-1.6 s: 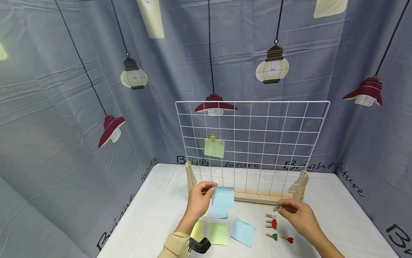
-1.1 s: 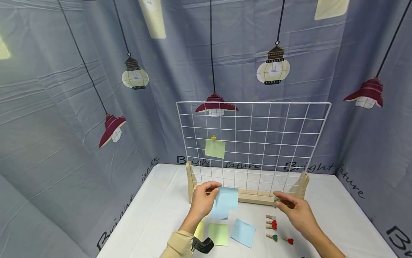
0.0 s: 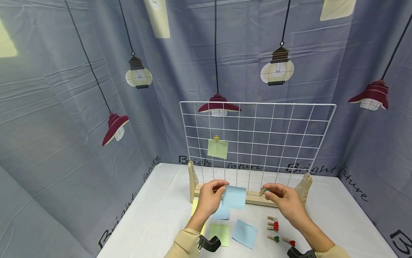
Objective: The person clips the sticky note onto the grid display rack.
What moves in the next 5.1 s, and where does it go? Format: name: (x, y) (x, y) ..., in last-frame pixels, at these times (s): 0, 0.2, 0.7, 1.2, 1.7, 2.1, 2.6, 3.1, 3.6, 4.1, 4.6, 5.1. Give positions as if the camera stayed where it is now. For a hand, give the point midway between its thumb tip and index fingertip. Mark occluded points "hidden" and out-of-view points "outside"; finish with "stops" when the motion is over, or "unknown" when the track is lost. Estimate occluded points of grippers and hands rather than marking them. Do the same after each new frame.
blue sticky note: (234, 198) (235, 197) (237, 193) (242, 186) (243, 181) (245, 178) (245, 175) (242, 167) (244, 160) (245, 156) stops
wooden clip with green decoration: (264, 191) (263, 188) (260, 183) (257, 174) (254, 169) (253, 165) (251, 159) (249, 153) (249, 146) (249, 143) (247, 142) (245, 142)
left hand: (232, 186) (233, 185) (236, 181) (239, 175) (241, 169) (243, 166) (243, 162) (241, 156) (241, 150) (242, 146) stops
right hand: (269, 190) (268, 187) (266, 180) (264, 173) (261, 167) (260, 162) (257, 158) (256, 151) (256, 146) (256, 141) (252, 141) (250, 140)

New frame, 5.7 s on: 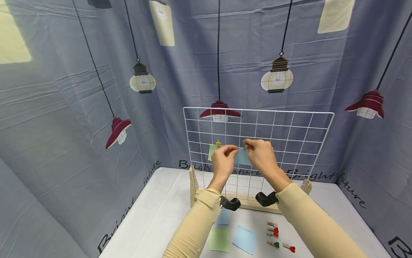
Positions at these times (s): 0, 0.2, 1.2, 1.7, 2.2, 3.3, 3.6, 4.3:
left hand: (243, 149) (243, 149) (240, 152) (239, 155) (239, 163) (222, 191) (220, 193) (212, 200)
right hand: (250, 143) (251, 142) (256, 142) (259, 151) (261, 169) (273, 196) (276, 199) (285, 209)

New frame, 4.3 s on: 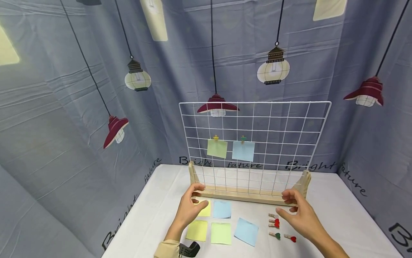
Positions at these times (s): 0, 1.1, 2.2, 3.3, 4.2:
yellow sticky note: (197, 230) (197, 230) (198, 229) (198, 222) (207, 214)
left hand: (211, 195) (199, 214) (199, 224) (198, 215) (206, 205)
right hand: (284, 201) (289, 207) (289, 214) (293, 217) (295, 226)

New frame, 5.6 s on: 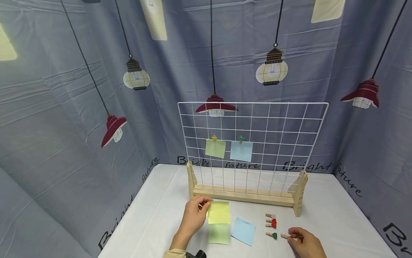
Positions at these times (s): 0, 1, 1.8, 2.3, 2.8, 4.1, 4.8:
yellow sticky note: (219, 212) (223, 215) (226, 214) (228, 212) (232, 213) (248, 203) (255, 192)
wooden clip with red heart: (288, 237) (288, 238) (289, 233) (292, 230) (287, 220) (281, 199) (280, 189)
left hand: (217, 202) (221, 205) (224, 204) (226, 202) (230, 203) (245, 192) (252, 181)
right hand: (294, 236) (295, 238) (296, 235) (295, 229) (291, 220) (284, 199) (285, 187)

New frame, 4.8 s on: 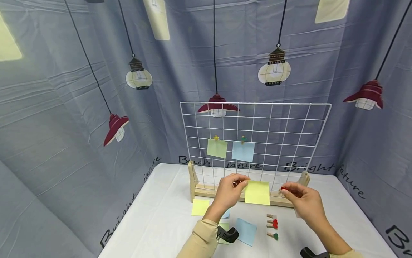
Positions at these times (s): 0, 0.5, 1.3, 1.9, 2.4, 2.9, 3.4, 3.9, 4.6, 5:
yellow sticky note: (257, 193) (260, 187) (264, 175) (269, 166) (272, 161) (272, 155) stops
wooden clip with red heart: (282, 190) (284, 178) (282, 166) (283, 156) (283, 149) (282, 145) (280, 144) (277, 143) (275, 143) (274, 142)
left hand: (253, 181) (257, 175) (262, 163) (266, 154) (269, 149) (269, 144) stops
right hand: (286, 188) (290, 177) (288, 165) (289, 154) (289, 148) (288, 144) (287, 141) (282, 142) (278, 143) (278, 142)

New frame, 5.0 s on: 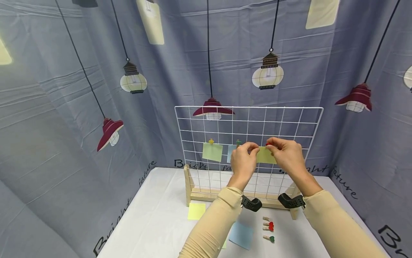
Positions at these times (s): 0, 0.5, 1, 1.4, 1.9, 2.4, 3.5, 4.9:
left hand: (264, 147) (264, 147) (262, 149) (259, 157) (253, 164) (245, 171) (217, 190) (201, 200)
right hand: (272, 145) (273, 142) (276, 142) (279, 151) (269, 171) (270, 185) (272, 200) (277, 207)

